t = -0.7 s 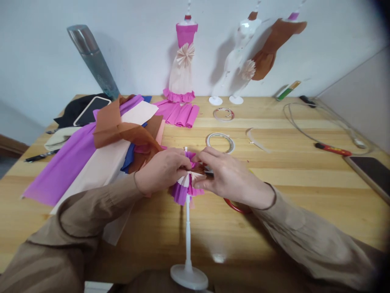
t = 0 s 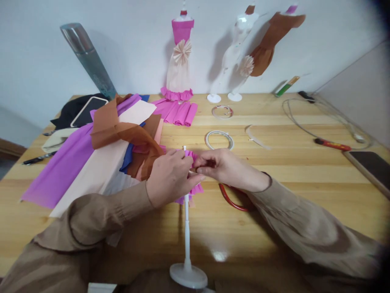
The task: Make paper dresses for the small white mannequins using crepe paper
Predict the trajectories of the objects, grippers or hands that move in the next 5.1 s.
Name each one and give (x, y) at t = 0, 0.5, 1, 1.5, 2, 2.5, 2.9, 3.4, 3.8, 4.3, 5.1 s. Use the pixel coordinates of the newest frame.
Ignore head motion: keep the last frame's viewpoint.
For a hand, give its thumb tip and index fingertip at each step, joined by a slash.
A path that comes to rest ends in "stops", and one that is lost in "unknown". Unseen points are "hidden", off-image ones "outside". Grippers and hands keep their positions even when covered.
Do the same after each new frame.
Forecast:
cream and brown pleated paper rosette: (193, 172) (194, 173) (188, 172) (188, 173) (193, 163) (190, 170) (188, 169) (189, 160) (207, 183) (194, 160) (194, 167)
left hand: (197, 172)/(187, 173) (192, 171)/(186, 171) (176, 163)/(176, 168) (182, 167)/(183, 164) (185, 140)/(179, 157) (184, 169)/(181, 168) (180, 156)/(173, 160) (181, 144)/(175, 135) (192, 166)/(193, 162) (191, 160)/(189, 147) (204, 174)/(195, 174)
right hand: (195, 170)/(198, 173) (197, 164)/(203, 168) (198, 163)/(203, 169) (188, 180)/(187, 169) (195, 171)/(196, 166) (189, 172)/(197, 173) (190, 170)/(194, 169) (193, 166)/(199, 164) (199, 170)/(207, 173) (217, 132)/(207, 144) (196, 160)/(193, 152)

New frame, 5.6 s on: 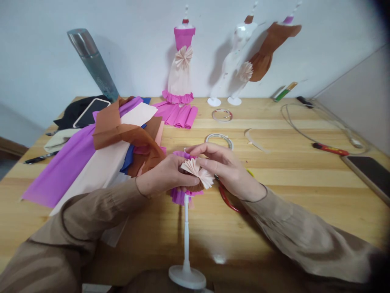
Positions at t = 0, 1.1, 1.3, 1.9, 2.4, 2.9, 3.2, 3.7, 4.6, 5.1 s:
cream and brown pleated paper rosette: (196, 173) (194, 164) (195, 165) (191, 175) (187, 173) (188, 174) (189, 173) (189, 173) (202, 139) (194, 147)
left hand: (204, 185)/(196, 184) (202, 167)/(195, 173) (198, 158)/(195, 172) (189, 165)/(185, 173) (177, 166)/(174, 166) (181, 178)/(175, 184) (184, 179)/(177, 187) (185, 181)/(175, 186) (194, 154)/(186, 162) (186, 142)/(191, 149)
right hand: (195, 162)/(193, 160) (200, 155)/(200, 149) (198, 159)/(201, 157) (199, 168)/(212, 173) (201, 181)/(202, 184) (202, 178)/(204, 184) (194, 180)/(202, 183) (196, 173)/(203, 176) (216, 145)/(224, 147) (210, 151)/(216, 153)

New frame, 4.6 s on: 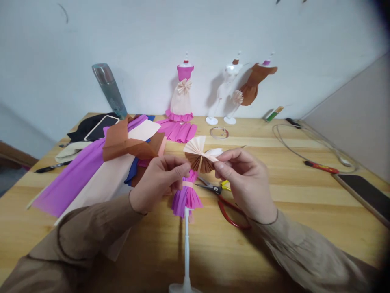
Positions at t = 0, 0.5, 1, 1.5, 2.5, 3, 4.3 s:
cream and brown pleated paper rosette: (201, 155) (195, 162) (191, 190) (190, 177) (193, 186) (190, 188) (190, 188)
left hand: (195, 168)/(188, 175) (188, 158)/(192, 164) (204, 192)/(189, 197) (201, 174)/(194, 183) (192, 185)/(191, 176) (197, 170)/(199, 168) (208, 160)/(206, 157)
right hand: (213, 161)/(220, 163) (208, 166)/(214, 168) (199, 183)/(204, 184) (205, 168)/(208, 168) (225, 169)/(224, 171) (216, 167)/(219, 170) (218, 158)/(214, 162)

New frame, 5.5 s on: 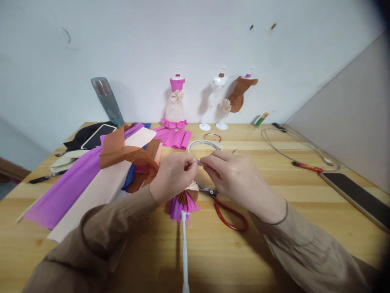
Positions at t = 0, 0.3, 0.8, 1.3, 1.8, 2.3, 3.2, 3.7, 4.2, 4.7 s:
white tape roll: (204, 151) (205, 159) (186, 139) (195, 144) (194, 146) (198, 145) (202, 151) (197, 147) (179, 139) (204, 160)
scissors with red and yellow handles: (221, 199) (221, 199) (221, 199) (220, 197) (222, 190) (237, 175) (222, 180) (219, 180) (224, 182) (219, 196)
left hand: (192, 164)/(187, 174) (199, 164)/(197, 175) (186, 145)/(186, 150) (191, 150)/(194, 155) (195, 158)/(197, 165) (193, 154)/(196, 159) (198, 161)/(200, 167) (193, 158)/(196, 164) (180, 150)/(178, 158) (193, 168)/(188, 176)
right hand: (208, 164)/(202, 167) (210, 161)/(202, 161) (215, 164)/(207, 153) (225, 190)/(211, 180) (228, 191)/(211, 178) (253, 179)/(221, 178) (218, 185)/(214, 182) (207, 187)/(214, 182) (218, 187)/(216, 179) (235, 163)/(228, 166)

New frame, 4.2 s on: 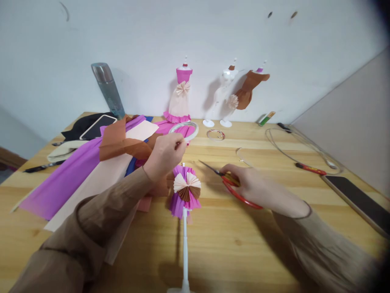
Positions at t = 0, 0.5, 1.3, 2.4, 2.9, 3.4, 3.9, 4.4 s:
cream and brown pleated paper rosette: (187, 186) (187, 186) (187, 186) (187, 186) (191, 187) (209, 167) (212, 170) (214, 174)
white tape roll: (183, 133) (210, 156) (217, 172) (218, 174) (218, 174) hidden hidden hidden
scissors with red and yellow handles: (229, 180) (227, 195) stops
left hand: (184, 145)/(182, 154) (198, 164)/(193, 173) (206, 160)/(201, 169) unknown
right hand: (221, 184)/(219, 176) (243, 161)/(234, 164) (222, 170)/(219, 172) (224, 165)/(231, 170) (219, 168)/(224, 174) (226, 174)/(230, 183) (232, 171)/(232, 181) (229, 174)/(228, 182)

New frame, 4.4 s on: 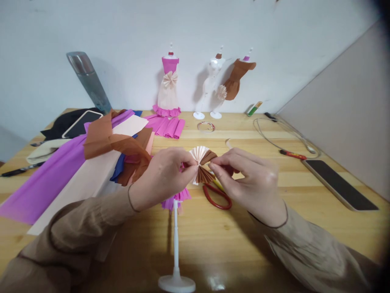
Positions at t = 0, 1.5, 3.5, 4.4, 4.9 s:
cream and brown pleated paper rosette: (200, 165) (201, 170) (205, 167) (203, 169) (206, 172)
right hand: (214, 164)/(213, 172) (211, 165)/(209, 153) (216, 166)/(207, 158) (218, 171)/(204, 159) (218, 169)/(205, 160)

